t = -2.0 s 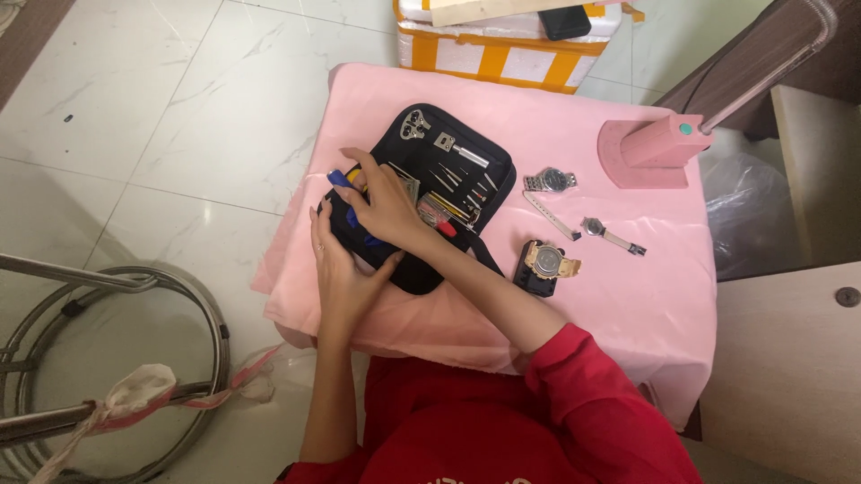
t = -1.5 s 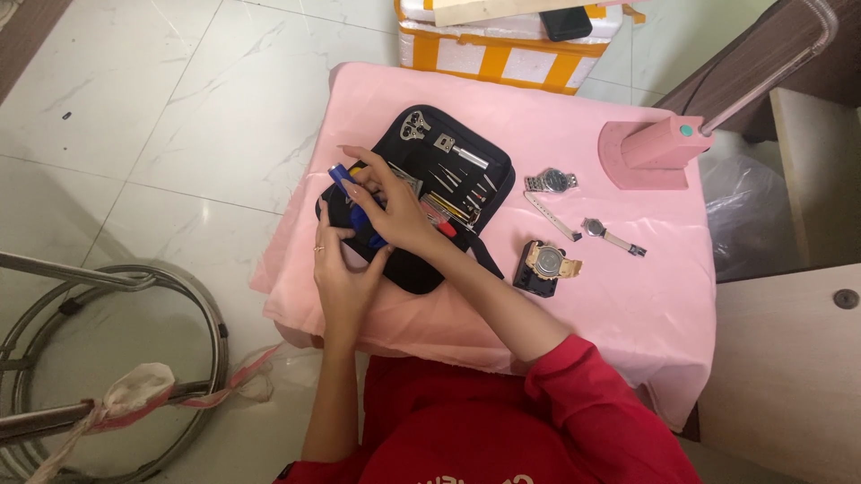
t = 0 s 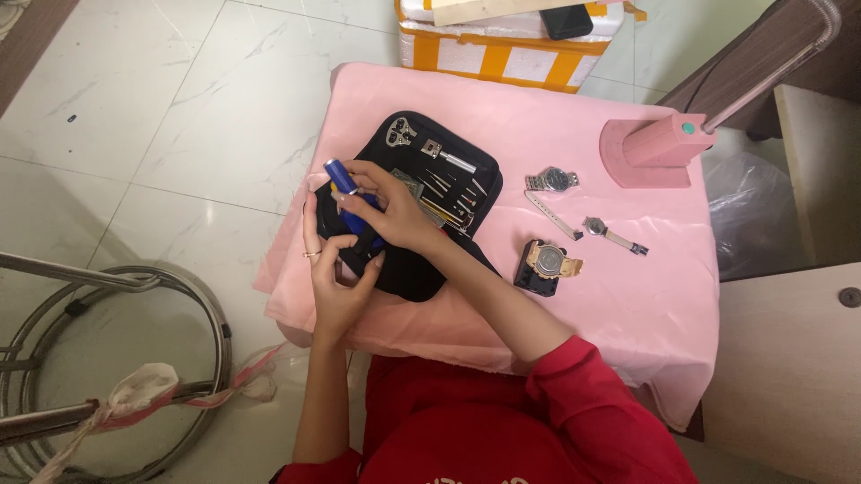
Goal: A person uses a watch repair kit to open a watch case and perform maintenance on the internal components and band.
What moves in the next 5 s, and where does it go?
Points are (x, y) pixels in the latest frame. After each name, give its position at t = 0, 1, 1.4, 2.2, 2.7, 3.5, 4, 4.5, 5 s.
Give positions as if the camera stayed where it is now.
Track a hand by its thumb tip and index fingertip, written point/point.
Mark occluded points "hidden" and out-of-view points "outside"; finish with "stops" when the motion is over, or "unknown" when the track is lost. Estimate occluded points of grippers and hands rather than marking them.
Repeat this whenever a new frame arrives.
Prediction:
blue link remover block: (362, 218) (378, 174) (407, 219) (489, 246) (496, 249) (504, 255) (505, 257) (500, 257) (483, 252)
blue screw handle with metal pin: (339, 176) (429, 138) (473, 184) (573, 235) (586, 240) (608, 246) (610, 250) (642, 252) (677, 265)
left hand: (384, 254)/(368, 247) (382, 225)/(304, 188) (453, 238)/(406, 183) (521, 279)/(505, 207) (529, 283)/(515, 213) (535, 291)/(522, 222) (535, 293)/(524, 222) (535, 294)/(524, 224) (528, 293)/(506, 220)
right hand: (342, 198)/(335, 165) (394, 144)/(412, 134) (457, 186)/(450, 181) (576, 245)/(566, 215) (547, 265)/(587, 203) (599, 261)/(589, 222) (595, 256)/(589, 234) (617, 246)/(622, 237) (658, 260)/(666, 251)

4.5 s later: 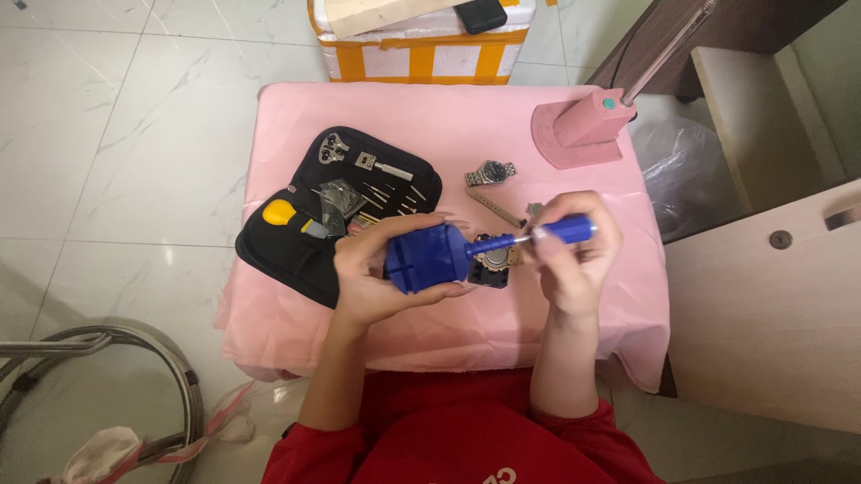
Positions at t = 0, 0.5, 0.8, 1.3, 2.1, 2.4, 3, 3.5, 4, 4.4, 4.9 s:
blue link remover block: (428, 258) (407, 256) (408, 257) (402, 264) (410, 260) (416, 264) (435, 260) (409, 218) (388, 208) (394, 220) (395, 284)
blue screw handle with metal pin: (565, 230) (598, 237) (588, 243) (589, 237) (531, 245) (516, 246) (526, 239) (474, 249) (454, 243) (462, 249) (445, 278)
left hand: (470, 288)/(445, 221) (459, 289)/(425, 220) (452, 286)/(418, 220) (451, 297)/(416, 226) (454, 294)/(427, 227) (458, 293)/(432, 227) (479, 286)/(449, 224) (474, 218)/(406, 200) (428, 189)/(372, 170) (413, 217)/(385, 194) (367, 302)/(407, 245)
right hand: (539, 229)/(546, 218) (580, 235)/(588, 226) (592, 247)/(581, 230) (600, 234)/(593, 223) (502, 256)/(509, 243) (493, 257)/(499, 239) (496, 235)/(499, 230) (472, 248)/(465, 242) (445, 241)/(439, 235) (456, 247)/(447, 243) (447, 263)/(435, 275)

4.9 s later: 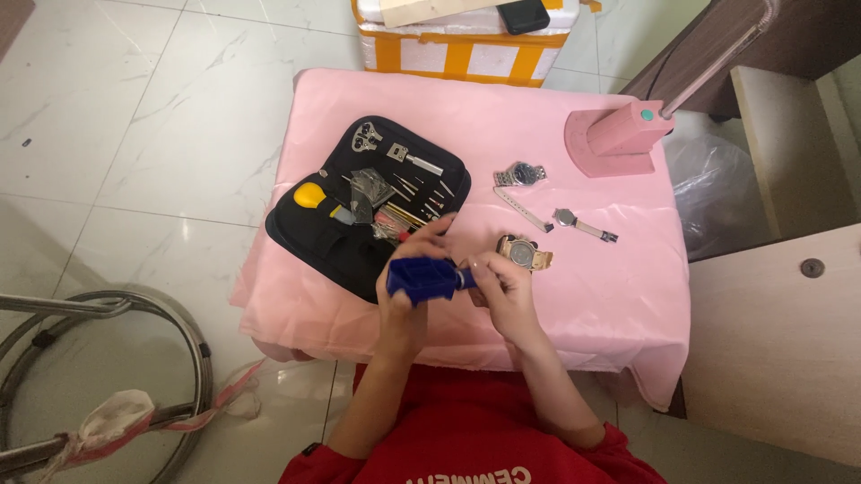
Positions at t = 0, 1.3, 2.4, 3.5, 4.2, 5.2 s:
blue link remover block: (422, 278) (485, 291) (458, 308) (309, 200) (303, 221) (307, 225)
blue screw handle with metal pin: (470, 277) (544, 286) (507, 291) (313, 161) (294, 178) (312, 177)
left hand: (400, 293)/(440, 240) (485, 324)/(497, 267) (459, 311)/(459, 279) (341, 255)/(315, 249) (347, 257)/(317, 251) (322, 252)/(316, 251)
right hand: (473, 262)/(459, 274) (542, 285)/(530, 276) (494, 289)/(493, 285) (304, 130)/(287, 127) (263, 208)/(284, 178) (289, 193)/(295, 180)

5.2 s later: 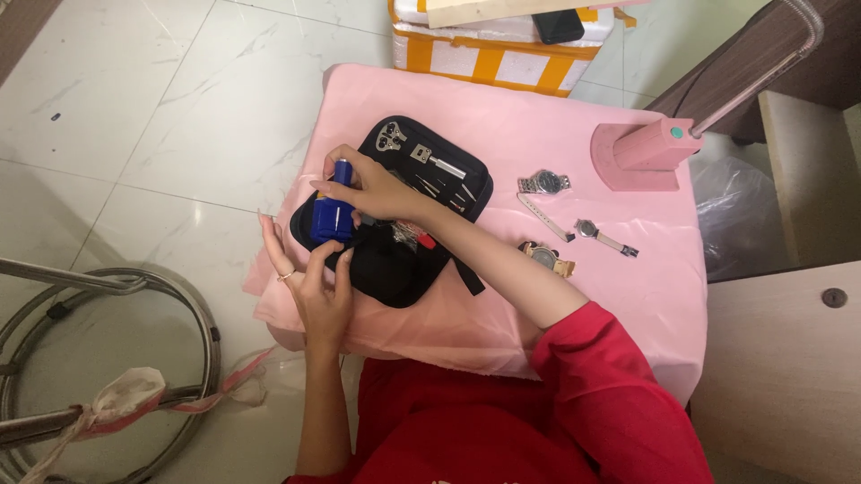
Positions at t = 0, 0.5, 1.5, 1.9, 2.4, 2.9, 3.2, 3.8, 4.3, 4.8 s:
black zip tool case: (393, 212) (395, 213) (398, 231) stops
blue link remover block: (332, 219) (341, 222) (352, 253) (342, 266) (347, 261) (352, 263) stops
blue screw handle with metal pin: (342, 172) (334, 179) (323, 210) (306, 240) (306, 238) (306, 238) (306, 238) (314, 239) (315, 245) (316, 250)
left hand: (347, 247)/(342, 246) (345, 246)/(341, 246) (331, 244)/(324, 247) (396, 287)/(300, 253) (395, 289)/(336, 225) (375, 278)/(342, 235) (375, 281)/(341, 237) (372, 288)/(354, 245) (383, 288)/(357, 249) (361, 263)/(355, 241)
right hand: (318, 186)/(324, 174) (320, 199)/(322, 189) (319, 230)/(301, 197) (317, 251)/(307, 209) (377, 262)/(370, 253) (369, 257)/(372, 254) (372, 257)/(373, 255) (370, 254)/(372, 254) (373, 252)/(374, 252) (379, 259)/(377, 249)

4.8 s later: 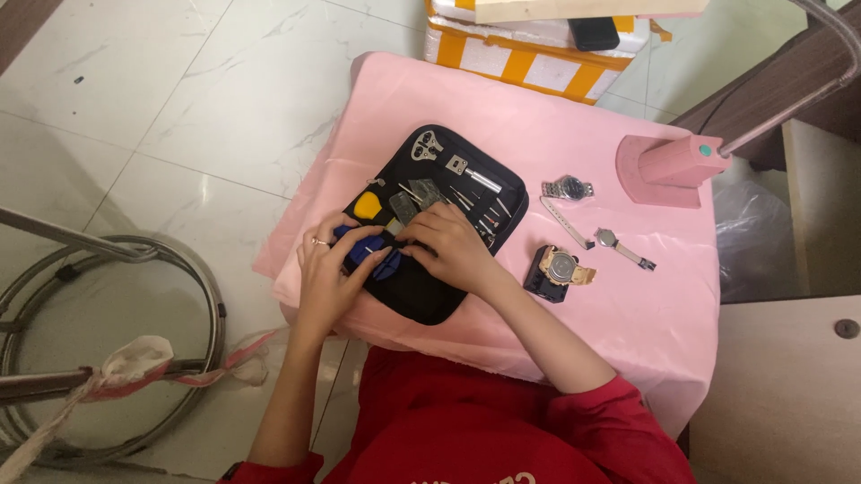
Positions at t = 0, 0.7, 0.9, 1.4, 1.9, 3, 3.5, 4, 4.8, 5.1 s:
black zip tool case: (428, 225) (428, 223) (429, 224) (429, 223) (430, 222) (440, 214) stops
blue link remover block: (373, 255) (366, 253) (366, 253) (377, 248) (383, 246) (400, 195) stops
blue screw handle with metal pin: (342, 233) (339, 226) (340, 226) (341, 224) (344, 222) (360, 172) stops
small clear bag of parts: (426, 194) (426, 194) (426, 194) (426, 194) (426, 194) (460, 167) stops
left hand: (386, 250)/(382, 227) (382, 258)/(372, 230) (381, 252)/(374, 225) (389, 261)/(373, 221) (381, 253)/(377, 226) (442, 246)/(440, 222) (422, 240)/(415, 238) (420, 228)/(432, 196) (421, 231)/(429, 191) (424, 235)/(429, 189)
right hand: (403, 247)/(402, 238) (369, 276)/(377, 242) (372, 274)/(369, 246) (371, 276)/(379, 250) (375, 273)/(394, 253) (453, 181)/(448, 155) (438, 247)/(454, 233) (444, 254)/(456, 237) (441, 232)/(443, 232) (436, 247)/(434, 231)

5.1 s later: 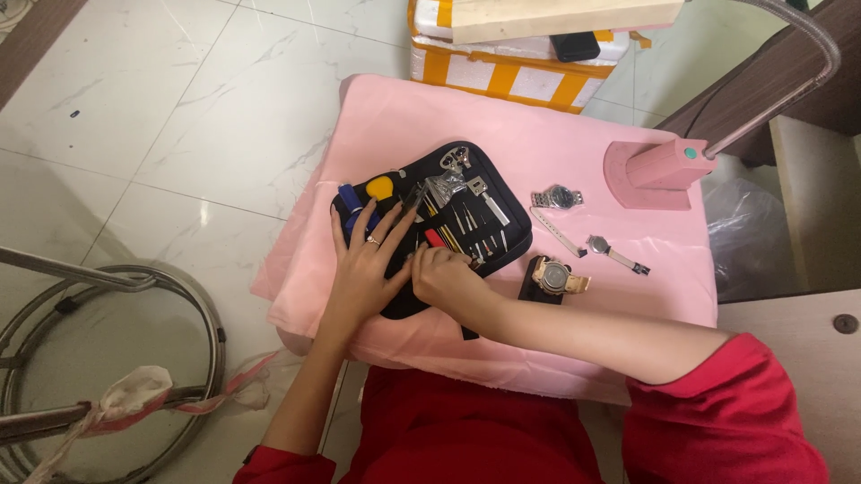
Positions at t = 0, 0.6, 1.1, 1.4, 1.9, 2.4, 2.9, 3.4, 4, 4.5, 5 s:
left hand: (414, 253)/(415, 208) (419, 259)/(360, 188) (418, 260)/(361, 187) (421, 261)/(361, 186) (422, 262)/(362, 189) (426, 262)/(369, 186) (421, 262)/(371, 189) (424, 263)/(372, 187) (401, 275)/(340, 210) (425, 262)/(372, 191) (428, 260)/(374, 188)
right hand: (427, 264)/(425, 248) (378, 187)/(394, 181) (369, 199)/(390, 178) (373, 196)/(393, 178) (411, 195)/(423, 184) (439, 262)/(443, 239) (451, 270)/(427, 231) (450, 274)/(429, 252) (413, 266)/(402, 248) (438, 281)/(424, 253) (494, 199)/(492, 196)

